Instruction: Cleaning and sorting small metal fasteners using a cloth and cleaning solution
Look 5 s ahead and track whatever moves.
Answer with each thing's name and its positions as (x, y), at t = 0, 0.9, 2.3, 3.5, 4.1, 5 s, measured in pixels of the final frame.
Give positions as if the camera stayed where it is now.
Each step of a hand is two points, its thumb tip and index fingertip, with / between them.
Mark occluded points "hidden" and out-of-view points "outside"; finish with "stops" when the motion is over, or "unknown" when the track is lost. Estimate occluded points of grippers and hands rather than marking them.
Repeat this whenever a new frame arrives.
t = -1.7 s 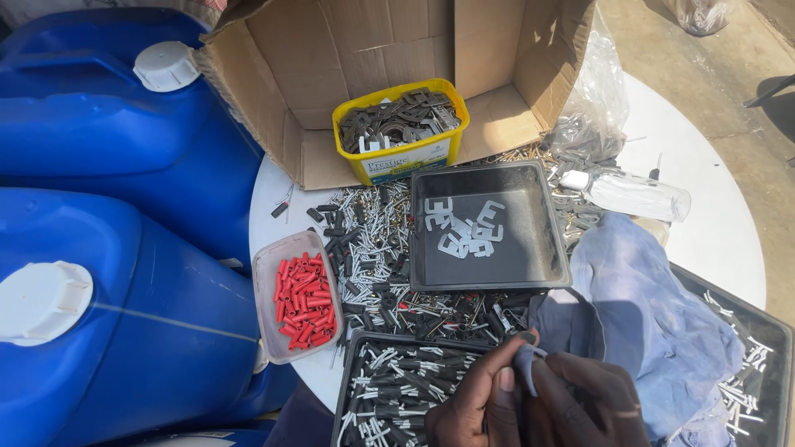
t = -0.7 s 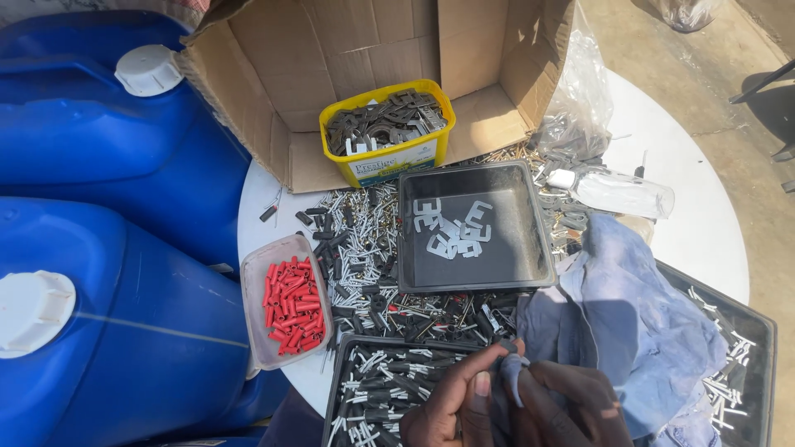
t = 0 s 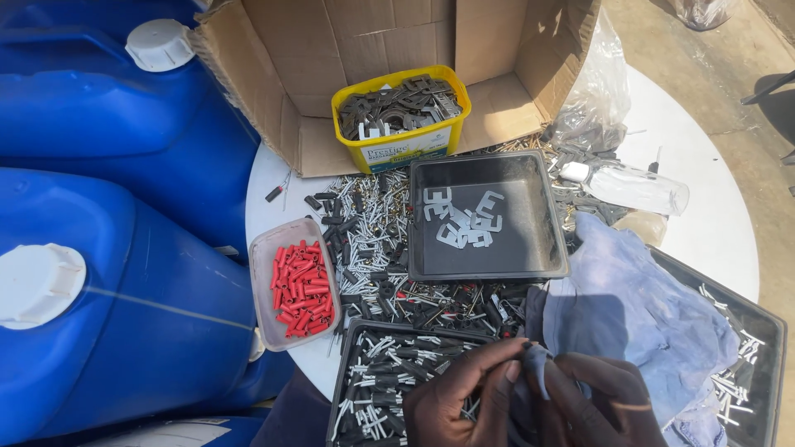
flat notched metal plate: (529, 351) (512, 348) (508, 340) (483, 354) (499, 357) (488, 368)
left hand: (511, 364)/(521, 340) (498, 372)/(512, 353) (487, 353)/(513, 334) (484, 347)/(482, 340) (492, 362)/(504, 349) (477, 354)/(479, 337)
right hand: (546, 391)/(540, 367) (510, 373)/(516, 373) (548, 367)/(545, 351) (557, 390)/(552, 363) (528, 385)/(519, 375) (512, 396)/(501, 392)

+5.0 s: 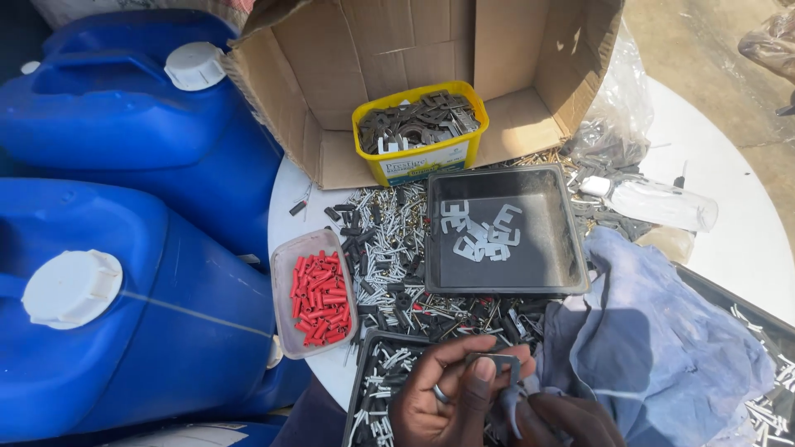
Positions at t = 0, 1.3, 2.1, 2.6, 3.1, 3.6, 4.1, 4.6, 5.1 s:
light blue cloth: (656, 338) (631, 330) (639, 330) (646, 329) (646, 328) (641, 326) (638, 328) (637, 323) (644, 332)
flat notched metal plate: (497, 368) (519, 348) (517, 360) (518, 342) (505, 343) (497, 346) (504, 339) (495, 337) (506, 350)
left hand: (486, 353)/(489, 336) (496, 371)/(520, 323) (497, 352)/(502, 347) (521, 375)/(516, 352) (506, 352)/(496, 325) (493, 354)/(494, 335) (486, 349)/(500, 318) (485, 351)/(501, 330) (486, 352)/(503, 333)
right hand: (520, 396)/(510, 392) (500, 375)/(502, 359) (554, 381)/(550, 364) (562, 383)/(555, 363) (543, 363)/(538, 356) (519, 373)/(516, 361) (525, 377)/(517, 364) (488, 365)/(491, 368) (485, 379)/(485, 367)

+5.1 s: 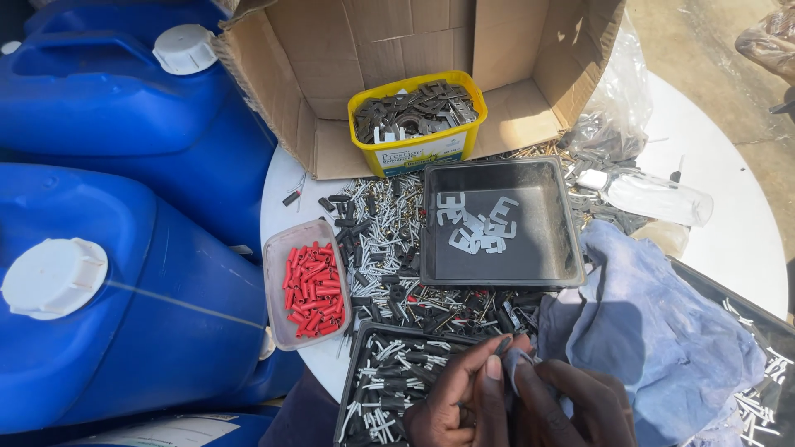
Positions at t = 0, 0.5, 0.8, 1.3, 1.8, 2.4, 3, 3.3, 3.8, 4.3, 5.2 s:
flat notched metal plate: (508, 348) (488, 342) (505, 349) (525, 359) (521, 356) (491, 350) (488, 354) (526, 359) (507, 371) (520, 376) (546, 386)
left hand: (487, 349)/(504, 331) (498, 356)/(491, 318) (508, 357)/(513, 327) (500, 368)/(536, 342) (505, 363)/(527, 340) (479, 361)/(495, 328) (484, 360)/(500, 334) (501, 362)/(521, 350) (515, 365)/(515, 353) (521, 366)/(529, 358) (535, 371)/(536, 367)
right hand: (487, 377)/(486, 366) (586, 389)/(571, 382) (563, 411)/(565, 385) (518, 381)/(508, 367) (509, 379)/(506, 364) (523, 370)/(529, 353) (546, 389)/(554, 356) (584, 395)/(576, 367) (585, 410)/(563, 380) (590, 405)/(595, 415) (549, 422)/(544, 386)

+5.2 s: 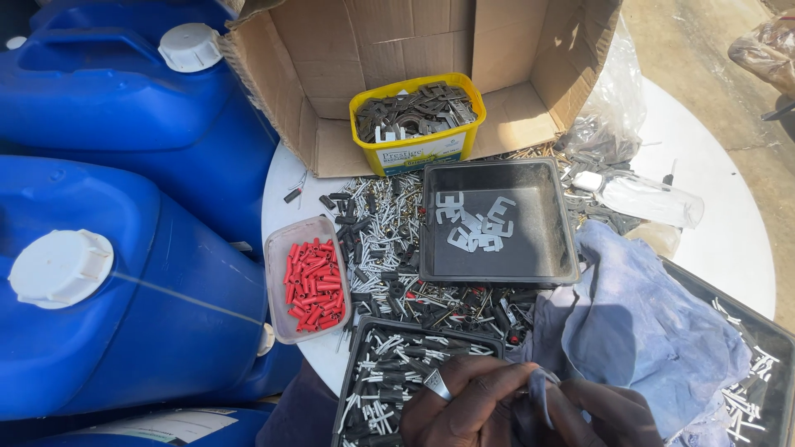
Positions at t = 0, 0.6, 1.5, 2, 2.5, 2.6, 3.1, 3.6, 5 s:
flat notched metal plate: (544, 376) (540, 362) (536, 379) (536, 384) (541, 350) (523, 356) (521, 351) (506, 354) (493, 345)
left hand: (534, 363)/(535, 358) (513, 374)/(526, 364) (536, 383)/(524, 365) (533, 403)/(541, 374) (512, 372)/(526, 341) (505, 364)/(515, 335) (502, 366)/(515, 342) (490, 361)/(500, 340) (469, 347)/(483, 328)
right hand: (546, 416)/(542, 381) (541, 403)/(541, 383) (543, 399)/(538, 371) (561, 399)/(559, 399) (532, 382)/(534, 378) (529, 382)/(522, 378) (509, 376)/(521, 369) (507, 372)/(523, 360) (515, 379)/(503, 368)

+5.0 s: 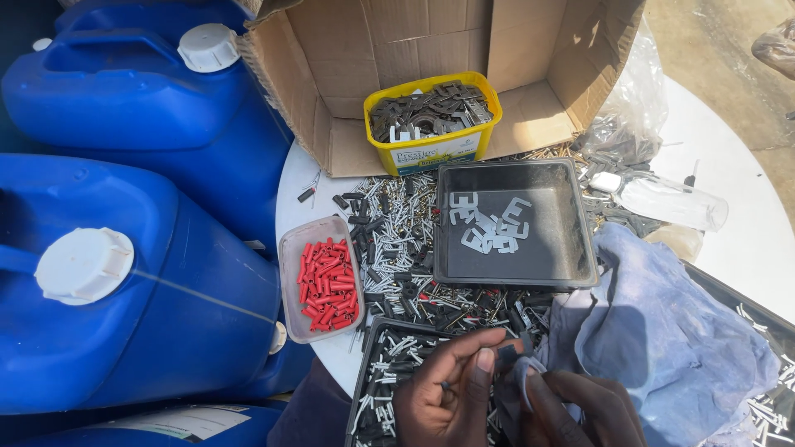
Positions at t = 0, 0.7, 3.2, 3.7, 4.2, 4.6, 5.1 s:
light blue cloth: (656, 334) (664, 342) hidden hidden hidden (657, 328) (637, 325)
flat notched metal plate: (513, 351) (497, 346) hidden hidden hidden hidden hidden
flat notched metal plate: hidden hidden hidden (384, 80) (434, 68) (562, 354) (539, 344)
left hand: (488, 354)/(502, 334) (474, 346)/(481, 336) (388, 108)/(391, 100) (394, 75)/(398, 76) (428, 67)/(434, 71) (537, 352)/(554, 334) (509, 353)/(537, 339)
right hand: (534, 387)/(523, 375) (578, 403)/(572, 377) unknown

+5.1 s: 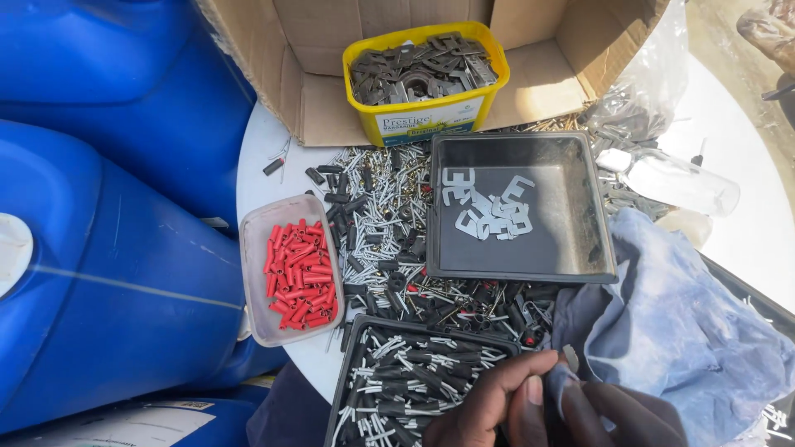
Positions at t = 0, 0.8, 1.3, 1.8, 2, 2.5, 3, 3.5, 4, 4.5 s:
light blue cloth: (673, 329) (696, 324) (697, 319) (694, 325) (698, 327) (701, 341) (698, 327) (695, 324) (684, 336) (689, 331)
flat notched metal plate: (563, 360) (557, 351) (537, 349) (538, 355) (537, 355) (540, 370) (535, 351) (534, 351) (511, 370) (540, 365)
left hand: (525, 372)/(558, 351) (517, 377)/(539, 347) (507, 370)/(535, 345) (508, 384)/(533, 358) (509, 385)/(531, 360) (511, 390)/(534, 364) (501, 383)/(525, 354) (504, 379)/(533, 345) (484, 384)/(502, 362) (526, 391)/(529, 363)
right hand: (543, 378)/(548, 388) (518, 369)/(542, 371) (511, 370)/(525, 375) (512, 379)/(549, 380) (507, 381)/(550, 380) (513, 379)/(533, 392) (508, 375)/(526, 377) (515, 373)/(519, 372) (516, 395)/(526, 384) (539, 394)/(548, 386)

